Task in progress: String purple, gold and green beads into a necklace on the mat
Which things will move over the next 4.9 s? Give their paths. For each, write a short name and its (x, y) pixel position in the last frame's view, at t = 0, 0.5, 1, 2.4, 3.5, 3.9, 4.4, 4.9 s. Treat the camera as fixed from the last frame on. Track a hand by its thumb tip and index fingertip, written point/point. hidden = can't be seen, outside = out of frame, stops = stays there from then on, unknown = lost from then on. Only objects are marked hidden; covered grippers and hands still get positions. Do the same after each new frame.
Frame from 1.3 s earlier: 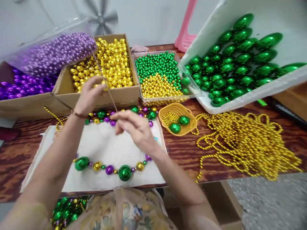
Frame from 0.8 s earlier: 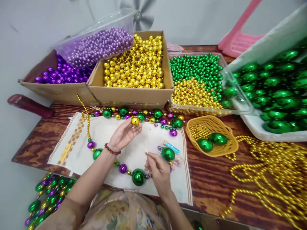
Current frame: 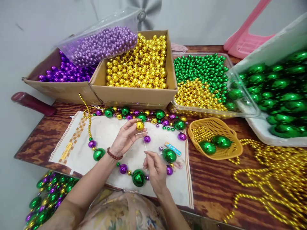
long beading needle: (144, 143) (151, 132) (156, 138) (149, 138) (151, 145) (150, 137) (145, 139) (146, 138)
medium gold bead: (140, 126) (152, 143) (156, 152) (154, 150) (153, 152) (153, 150) (149, 150) (149, 149)
small green bead: hidden hidden hidden (142, 121) (150, 144) (151, 141) (146, 141) (146, 141)
medium purple bead: (147, 139) (147, 139) (147, 139) (147, 139) (157, 132) (142, 121) (140, 118) (143, 119)
left hand: (138, 124)/(140, 120) (149, 132)/(152, 131) (170, 131)/(171, 134) (142, 119)/(145, 116) (159, 135)/(158, 131) (143, 121)/(144, 117) (138, 115)/(141, 113) (141, 116)/(142, 115)
right hand: (148, 155)/(143, 153) (153, 151)/(149, 153) (157, 158)/(152, 160) (157, 159)/(153, 159) (156, 158)/(153, 160) (155, 158)/(152, 159) (151, 159)/(148, 159) (151, 158)/(148, 158)

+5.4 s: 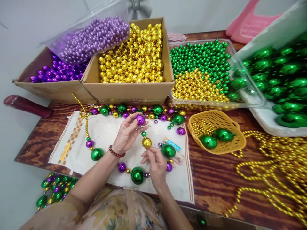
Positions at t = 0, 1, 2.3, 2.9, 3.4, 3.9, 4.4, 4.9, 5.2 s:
long beading needle: (143, 132) (147, 132) (155, 140) (157, 132) (143, 132) (143, 133) (143, 130) (148, 124) (154, 113)
medium gold bead: (147, 142) (148, 143) (156, 151) (159, 146) (150, 142) (149, 142) (148, 138) (154, 149) (154, 149)
small green bead: (144, 134) (146, 133) (152, 145) (155, 138) (146, 135) (145, 135) (144, 132) (146, 140) (147, 144)
medium purple bead: (141, 119) (147, 125) (154, 137) (156, 130) (141, 127) (140, 128) (140, 126) (154, 150) (154, 150)
small gold bead: hidden hidden hidden (154, 103) (134, 114) (133, 115) (136, 119) (136, 135) (136, 135)
left hand: (139, 120)/(141, 115) (144, 125)/(148, 119) (189, 85)/(186, 89) (160, 104)/(156, 100) (131, 112)/(136, 109) (131, 114)/(134, 111) (135, 115)/(137, 115) (144, 113)/(146, 116) (137, 101)/(146, 99)
right hand: (149, 151)/(146, 152) (149, 148)/(149, 152) (161, 155)/(159, 160) (161, 151)/(158, 156) (153, 147)/(152, 153) (152, 147)/(151, 153) (151, 142)/(151, 143) (155, 138)/(151, 132) (161, 131)/(156, 135)

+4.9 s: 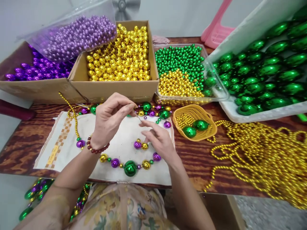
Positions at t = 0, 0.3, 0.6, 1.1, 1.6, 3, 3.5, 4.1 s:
long beading needle: (138, 117) (143, 107) (149, 36) (299, 40) (185, 137) (135, 128) (129, 134) (131, 131)
partly strung bead necklace: (130, 168) (131, 168) (140, 171) (133, 170) stops
large green bead: (189, 131) (189, 131) (189, 131) (189, 131) (189, 131) (122, 116) (119, 112) (125, 118)
left hand: (133, 105)/(136, 108) (126, 94)/(134, 92) (147, 131)/(151, 122) (137, 129)/(136, 129) (186, 125)/(186, 124) (119, 113)/(121, 107) (113, 106)/(117, 106) (123, 116)/(124, 109)
right hand: (145, 130)/(141, 125) (149, 122)/(145, 127) (151, 92)/(147, 104) (253, 71)/(247, 69) (174, 150)/(168, 149) (138, 144)/(135, 144) (135, 148)/(131, 147) (134, 143)/(131, 143)

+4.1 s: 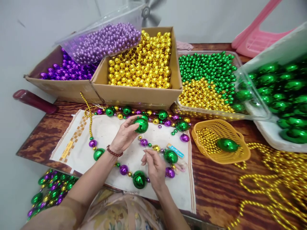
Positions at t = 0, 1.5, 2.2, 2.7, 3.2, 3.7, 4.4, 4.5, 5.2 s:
long beading needle: (144, 139) (157, 138) (144, 137) (145, 136) (147, 138) (147, 135) (140, 134) (139, 135) (136, 136)
large green bead: (141, 125) (157, 145) (149, 147) (148, 147) (149, 145) (150, 144) (144, 144) (144, 144) (141, 145)
small lilac bead: (160, 127) (155, 121) (139, 118) (141, 118) (145, 134) (146, 133) (139, 133) (138, 134) (135, 135)
medium gold bead: hidden hidden hidden hidden hidden (148, 71) (127, 118) stops
left hand: (140, 124)/(141, 117) (157, 121)/(157, 120) (139, 117)/(137, 117) (141, 119)/(138, 117) (148, 84)/(148, 83) (150, 78)/(151, 73) (126, 113)/(130, 112) stops
right hand: (147, 153)/(143, 152) (160, 156)/(157, 161) (153, 157)/(151, 163) (153, 157)/(150, 162) (153, 153)/(151, 160) (154, 152)/(151, 159) (148, 154)/(146, 159) (147, 154)/(145, 159) (145, 154)/(143, 159)

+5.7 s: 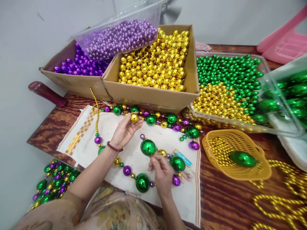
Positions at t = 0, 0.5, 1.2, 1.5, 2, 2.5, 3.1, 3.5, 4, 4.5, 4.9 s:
long beading needle: (143, 137) (145, 136) (154, 129) (179, 117) (200, 131) (205, 130) outside outside outside (197, 166) (179, 164)
large green bead: (148, 148) (148, 144) (157, 139) (168, 138) (159, 138) (155, 135) (148, 135) (144, 145) stops
small lilac bead: (142, 137) (144, 134) (155, 128) (174, 128) (174, 135) (158, 133) (144, 131) (136, 129) (136, 135) (136, 135) hidden
medium gold bead: (135, 118) (141, 123) (155, 120) (180, 122) (185, 135) (182, 135) (158, 121) (134, 125) (135, 130) stops
left hand: (132, 113)/(137, 113) (139, 120)/(143, 117) (153, 114)/(156, 114) (182, 117)/(184, 117) (192, 133)/(193, 135) (191, 135)/(188, 136) (159, 122)/(159, 117) (134, 124)/(134, 121) (130, 126)/(132, 121) (186, 143)/(190, 146) (179, 131)/(179, 129)
right hand: (152, 157)/(150, 162) (152, 153)/(150, 158) (159, 147)/(157, 152) (187, 134)/(183, 134) (224, 124)/(216, 129) (218, 121)/(211, 121) (278, 145)/(259, 149) (271, 178)/(259, 175) (274, 197)/(271, 196) (217, 180)/(212, 174) (195, 168)/(190, 165)

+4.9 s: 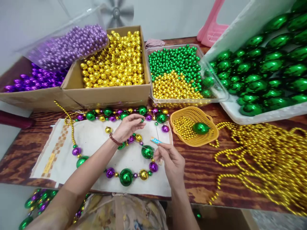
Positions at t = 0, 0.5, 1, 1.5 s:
long beading needle: (148, 148) (136, 136) (136, 135) (142, 138)
small green bead: (142, 120) (123, 118) (124, 118) (136, 124)
left hand: (144, 119)/(144, 117) (122, 117)/(123, 115) (123, 117)/(125, 114) (131, 118)/(135, 112)
right hand: (159, 147)/(157, 145) (145, 148)/(141, 148) (144, 148)/(140, 148) (148, 148)/(144, 149)

